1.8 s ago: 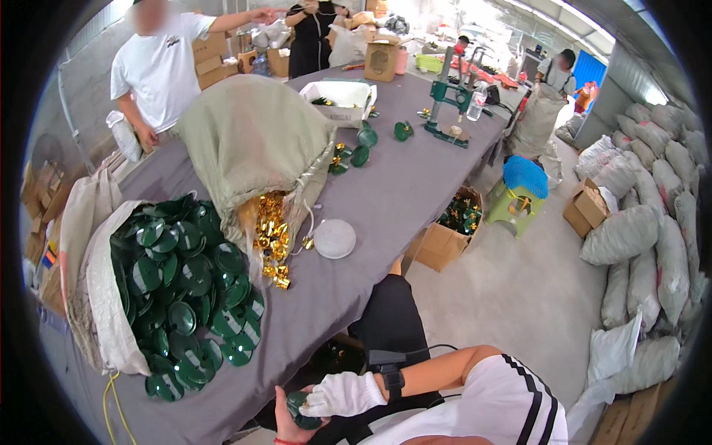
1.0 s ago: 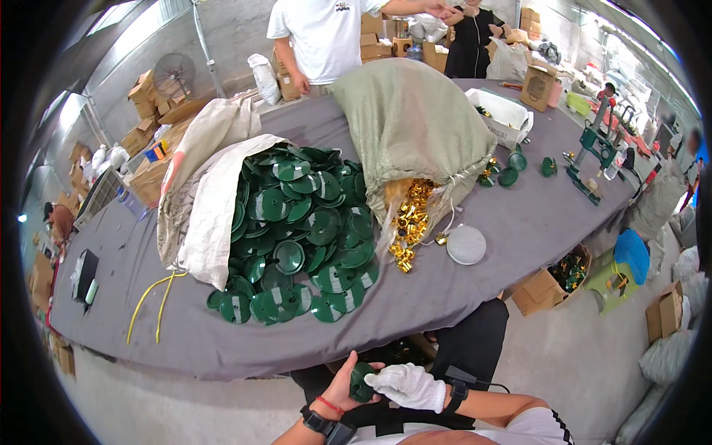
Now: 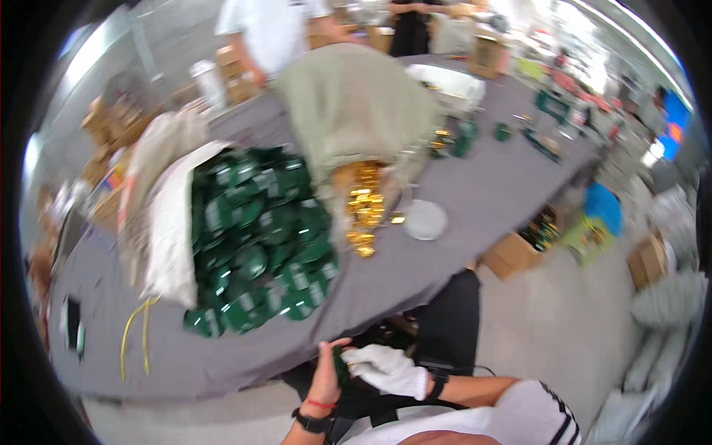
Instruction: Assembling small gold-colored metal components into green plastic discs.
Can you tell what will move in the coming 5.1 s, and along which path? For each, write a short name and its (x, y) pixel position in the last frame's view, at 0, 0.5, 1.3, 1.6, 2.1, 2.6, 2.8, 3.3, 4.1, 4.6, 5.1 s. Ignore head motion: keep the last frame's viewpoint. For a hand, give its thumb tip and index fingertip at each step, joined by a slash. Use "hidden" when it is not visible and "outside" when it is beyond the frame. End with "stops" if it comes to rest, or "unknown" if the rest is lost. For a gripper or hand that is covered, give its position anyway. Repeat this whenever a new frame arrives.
left hand: (321, 341)/(349, 340) (312, 340)/(341, 342) (326, 337)/(355, 335) (341, 352)/(357, 347) (318, 353)/(335, 355) (326, 348)/(344, 338) (327, 333)/(342, 320) (312, 332)/(333, 321) (317, 342)/(333, 326) (320, 340)/(343, 329) (362, 363)/(337, 343)
right hand: (355, 368)/(347, 354) (351, 372)/(342, 359) (366, 360)/(354, 344) (365, 371)/(354, 364) (357, 264)/(363, 249) (349, 307)/(352, 299) (344, 352)/(352, 343) (406, 289)/(403, 294) (352, 347)/(353, 360) (349, 369)/(357, 361) (364, 357)/(372, 363)

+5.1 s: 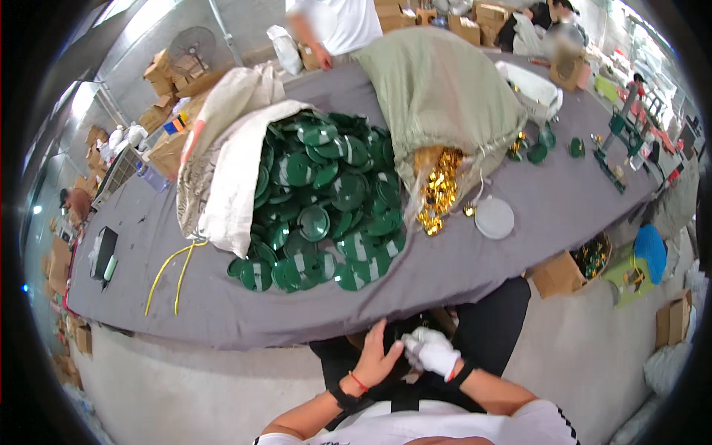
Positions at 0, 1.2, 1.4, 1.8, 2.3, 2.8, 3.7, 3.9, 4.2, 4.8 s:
green plastic disc: hidden hidden hidden (380, 253) (365, 257) (366, 309) (366, 324) (366, 321) (372, 328) (381, 334)
handful of small gold metal parts: hidden hidden hidden (436, 213) (458, 225) (396, 325) (396, 335) (391, 332) (401, 338) (400, 346)
left hand: (401, 345)/(382, 320) (404, 241)/(391, 207) (406, 256)/(392, 221) (381, 261)/(383, 239) (376, 262)/(369, 236) (381, 311)/(382, 298) (377, 325)/(377, 307) (375, 321)/(375, 305) (378, 323)/(384, 307) (367, 321)/(394, 310)
right hand: (404, 340)/(409, 348) (410, 205)/(423, 186) (416, 215)/(428, 197) (431, 217)/(442, 198) (443, 223)/(451, 209) (386, 329)/(387, 289) (386, 336)/(385, 317) (387, 336)/(389, 311) (391, 341)/(392, 319) (393, 346)/(391, 328)

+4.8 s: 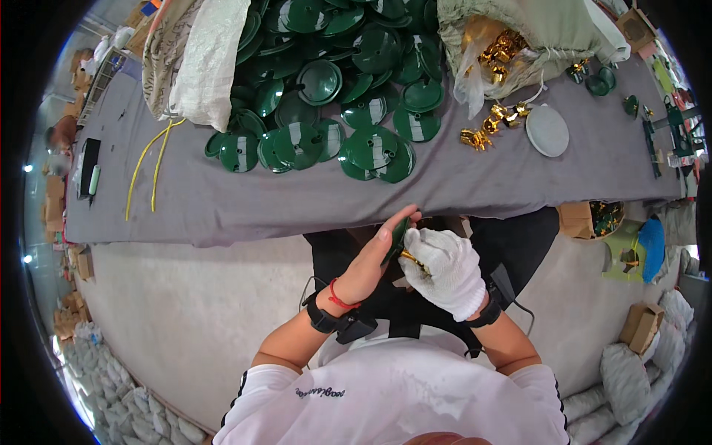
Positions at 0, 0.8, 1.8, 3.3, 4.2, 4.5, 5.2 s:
green plastic disc: (373, 147) (373, 147) (414, 225) (393, 243) hidden hidden hidden
handful of small gold metal parts: (417, 261) (460, 264) (454, 237) (433, 281) (511, 252) (497, 244) (503, 254)
left hand: (382, 224)/(415, 209) (404, 237)/(404, 211) (420, 238)/(415, 212) (390, 259)/(395, 241) (234, 10)/(218, 7) outside (471, 416)/(483, 392)
right hand: (408, 259)/(410, 236) (467, 239)/(444, 234) (427, 229)/(443, 212) (416, 255)/(410, 259) (521, 227)/(503, 209) (507, 216)/(487, 207) (518, 225)/(506, 207)

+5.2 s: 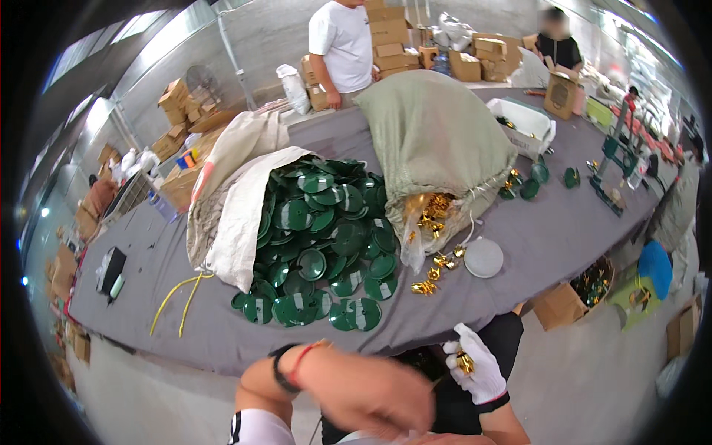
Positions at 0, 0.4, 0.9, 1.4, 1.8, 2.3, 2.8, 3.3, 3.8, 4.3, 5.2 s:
green plastic disc: hidden hidden hidden hidden hidden hidden (388, 313) (382, 359) hidden hidden hidden
handful of small gold metal parts: (465, 363) (424, 372) (418, 377) (413, 380) (421, 380) (432, 376) (421, 330) (394, 363) (552, 299) (623, 237) (419, 368)
left hand: (397, 441)/(415, 434) outside outside outside outside (367, 247)/(377, 234) (385, 327)/(383, 315) (381, 373)/(381, 359) (373, 369)/(371, 367) (393, 388)/(392, 374) (370, 320)/(351, 294)
right hand: (470, 337)/(461, 328) (425, 347)/(413, 337) (417, 352)/(405, 344) (408, 357)/(401, 343) (417, 354)/(408, 343) (430, 349)/(415, 342) (403, 334)/(409, 314) (389, 367)/(391, 343) (553, 285)/(550, 273) (628, 212)/(627, 216) (410, 348)/(400, 342)

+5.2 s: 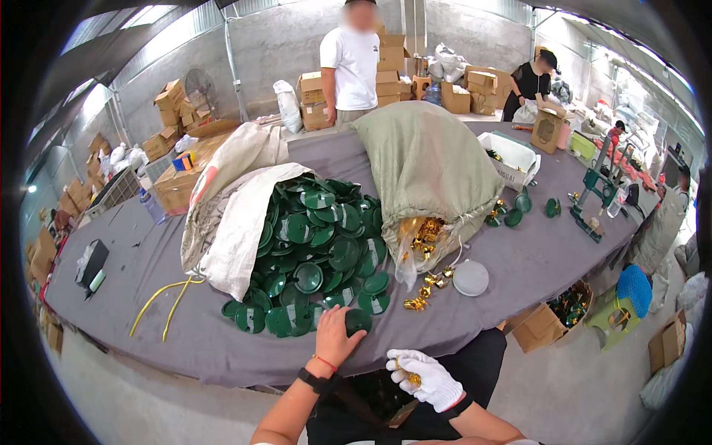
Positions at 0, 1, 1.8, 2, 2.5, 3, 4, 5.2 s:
green plastic disc: (357, 323) (331, 301) (377, 339) (375, 357) (376, 358) (377, 369) hidden hidden
green plastic disc: hidden (345, 328) (345, 328) (345, 328) (345, 328) (345, 328) (345, 328) (357, 342)
handful of small gold metal parts: (413, 378) (448, 354) (393, 354) (397, 363) (392, 367) (449, 358) (544, 326) (570, 306)
left hand: (364, 333)/(346, 308) (341, 311)/(318, 284) (379, 354)/(380, 341) (384, 369)/(382, 358) (383, 371)/(384, 360) (381, 380)/(379, 360) (369, 378)/(373, 364) (362, 351)/(340, 333)
right hand: (404, 359)/(393, 353) (446, 336)/(440, 331) (396, 357)/(390, 343) (392, 364)/(390, 353) (394, 366)/(392, 356) (390, 376)/(390, 367) (552, 306)/(543, 304) (585, 289)/(580, 287)

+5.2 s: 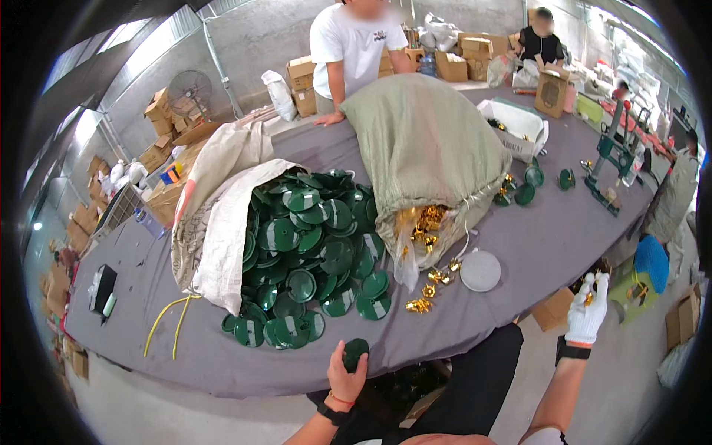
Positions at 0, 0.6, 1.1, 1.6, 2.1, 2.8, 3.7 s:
green plastic disc: (355, 355) (354, 355) (351, 356) (351, 359) (353, 357) (355, 357) (379, 388)
handful of small gold metal parts: (589, 297) (592, 295) (592, 295) (592, 300) (500, 338) (484, 352) (388, 394)
left hand: (366, 357)/(339, 341) (365, 355)/(339, 342) (361, 357)/(334, 343) (359, 361)/(333, 346) (363, 361)/(337, 343) (359, 363)/(339, 340) (379, 408)/(379, 385)
right hand: (605, 278)/(599, 275) (615, 270)/(601, 275) (620, 277)/(605, 277) (614, 281)/(598, 284) (517, 303)/(505, 319) (497, 319)/(488, 337) (383, 400)/(392, 401)

